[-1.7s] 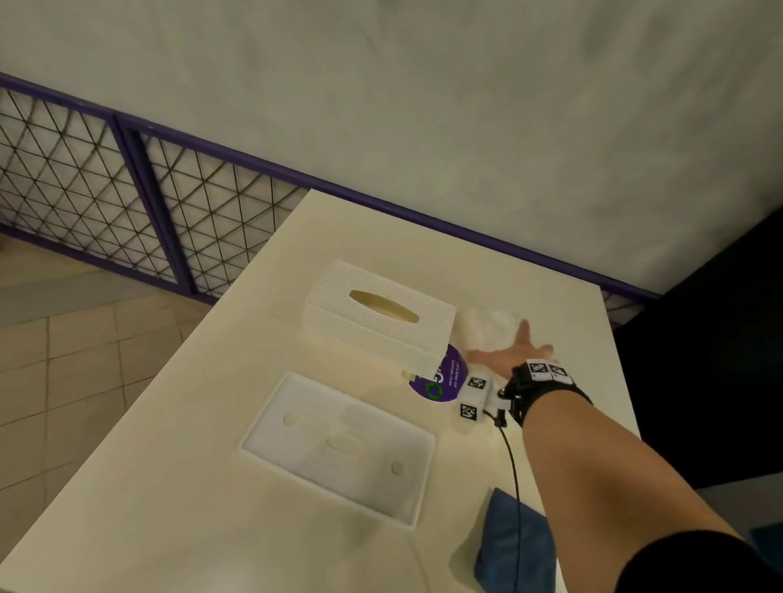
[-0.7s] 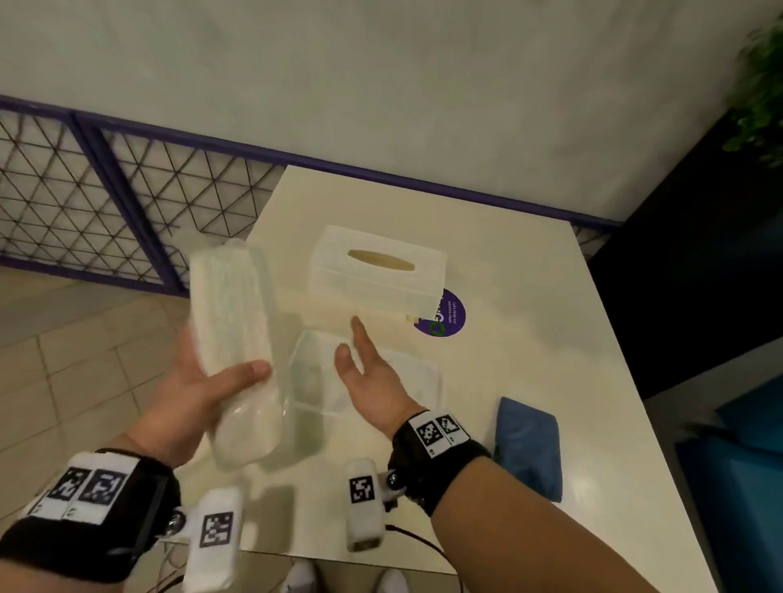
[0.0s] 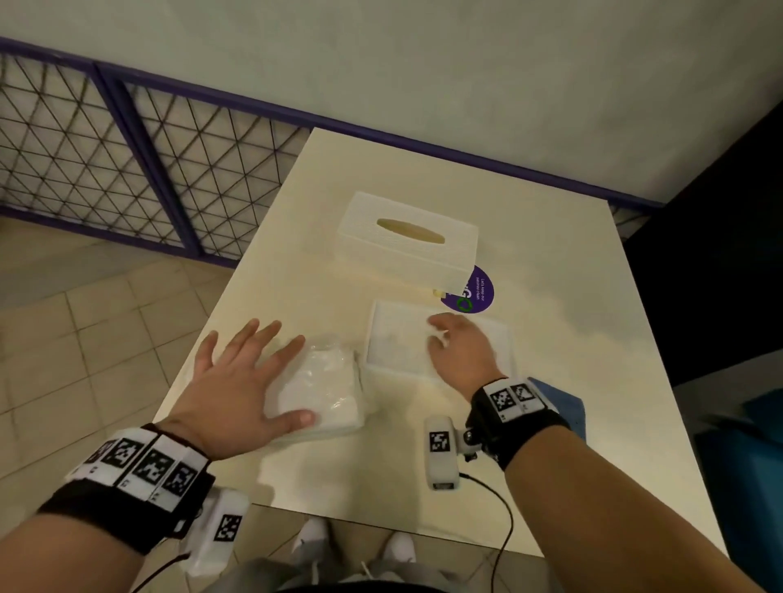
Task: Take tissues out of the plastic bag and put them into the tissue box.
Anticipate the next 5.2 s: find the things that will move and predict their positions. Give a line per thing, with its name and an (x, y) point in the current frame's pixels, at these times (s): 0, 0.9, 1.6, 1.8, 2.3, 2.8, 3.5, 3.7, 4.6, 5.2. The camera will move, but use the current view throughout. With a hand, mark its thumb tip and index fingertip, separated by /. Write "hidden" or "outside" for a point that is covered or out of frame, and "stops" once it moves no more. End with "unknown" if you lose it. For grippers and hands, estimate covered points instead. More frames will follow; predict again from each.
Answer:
clear plastic tissue bag: (300, 391) (288, 395) (277, 396) (279, 393) (269, 398) (271, 407) (226, 389) (226, 389) (226, 389) (288, 393)
white tissue box base tray: (438, 346) (469, 354) stops
white tissue stack: hidden hidden (325, 386) (325, 384) (310, 393) (348, 354) (484, 305) (468, 325) (446, 341) (449, 353)
left hand: (316, 412)/(302, 331) (299, 416)/(288, 360) (299, 421)/(285, 362) (299, 419)/(284, 362) (306, 436)/(278, 354) (292, 453)/(254, 351) (431, 317)/(421, 289) (414, 325)/(416, 307) (394, 321)/(376, 297) (290, 460)/(269, 338)
right hand: (434, 336)/(429, 319) (351, 346)/(348, 335) (303, 393)/(331, 398) (312, 395)/(331, 392) (313, 385)/(334, 399) (380, 325)/(385, 288) (523, 321)/(530, 302) (498, 354)/(506, 332) (497, 345)/(510, 323) (328, 356)/(324, 332)

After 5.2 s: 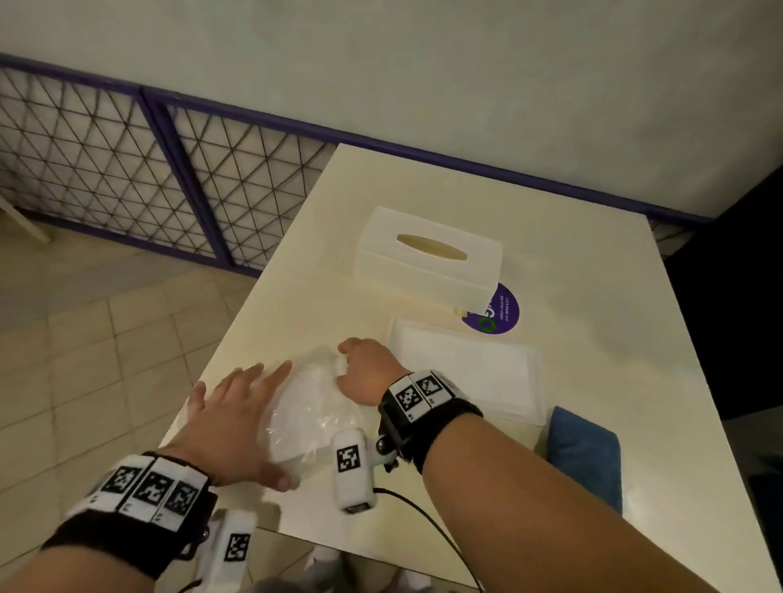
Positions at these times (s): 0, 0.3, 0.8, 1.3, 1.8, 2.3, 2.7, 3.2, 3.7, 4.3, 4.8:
clear plastic tissue bag: (297, 413) (285, 416) (262, 416) (275, 401) (230, 398) (230, 398) (230, 398) (230, 398) (230, 398) (258, 405) (251, 407)
white tissue stack: hidden (317, 389) (287, 398) (318, 325) (467, 306) (487, 347) (480, 346) (473, 352) (458, 362) stops
white tissue stack: hidden hidden hidden hidden hidden hidden hidden hidden hidden (275, 385) (277, 366)
left hand: (296, 484)/(282, 355) (299, 479)/(279, 361) (296, 471)/(241, 355) (301, 436)/(229, 340) (413, 327)/(406, 297) (425, 358)/(431, 313) (426, 351)/(426, 328) (427, 336)/(402, 312) (377, 312)/(358, 284) (273, 459)/(236, 350) (276, 449)/(230, 341)
right hand: (341, 376)/(339, 349) (329, 386)/(332, 361) (308, 375)/(320, 361) (348, 282)/(350, 247) (512, 286)/(520, 268) (523, 382)/(534, 336) (524, 372)/(531, 336) (524, 360)/(550, 332) (513, 335)/(518, 311) (283, 368)/(299, 372) (293, 321)/(295, 300)

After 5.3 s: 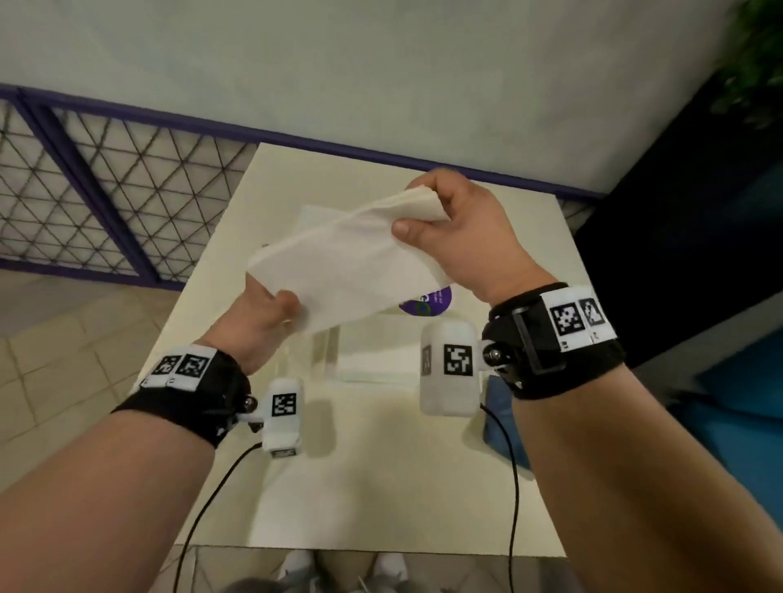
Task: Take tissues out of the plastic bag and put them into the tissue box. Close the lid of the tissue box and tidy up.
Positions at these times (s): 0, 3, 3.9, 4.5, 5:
white slotted tissue box cover: (316, 220) hidden (406, 338) stops
white tissue stack: (349, 263) hidden (410, 321) stops

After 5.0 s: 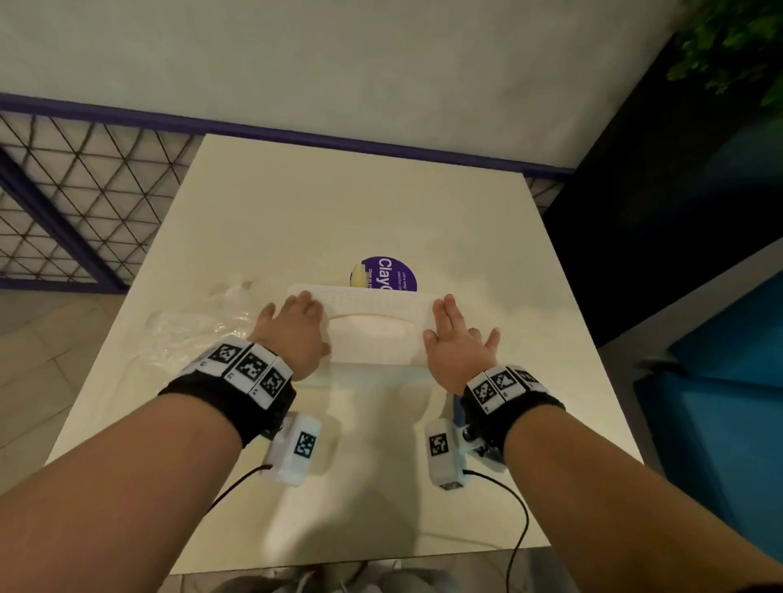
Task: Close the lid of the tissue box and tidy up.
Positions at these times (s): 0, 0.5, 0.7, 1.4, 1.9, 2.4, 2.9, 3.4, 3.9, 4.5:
clear plastic tissue bag: (190, 335) (190, 335) (190, 335) (190, 335) (190, 335) (190, 335) (190, 335) (104, 392) (129, 382) (160, 404)
white slotted tissue box cover: (371, 334) (364, 332) (367, 328) (367, 328) (357, 327) (370, 304) stops
white tissue stack: (371, 325) (371, 325) (371, 325) (371, 325) (371, 325) (369, 292) stops
left hand: (324, 339)/(316, 296) (325, 341)/(318, 298) (324, 342)/(317, 300) (323, 342)/(318, 299) (327, 337)/(315, 292) (321, 321)/(312, 297) (145, 348)/(81, 363) (106, 379)/(80, 390) (108, 374)/(123, 353) (152, 389)/(135, 388)
right hand: (430, 330)/(440, 301) (393, 328)/(400, 316) (375, 324)/(382, 308) (375, 319)/(380, 320) (410, 299)/(405, 291) (415, 318)/(428, 298) (219, 351)/(251, 383) (182, 359)/(187, 355) (224, 344)/(205, 325) (236, 354)/(230, 352)

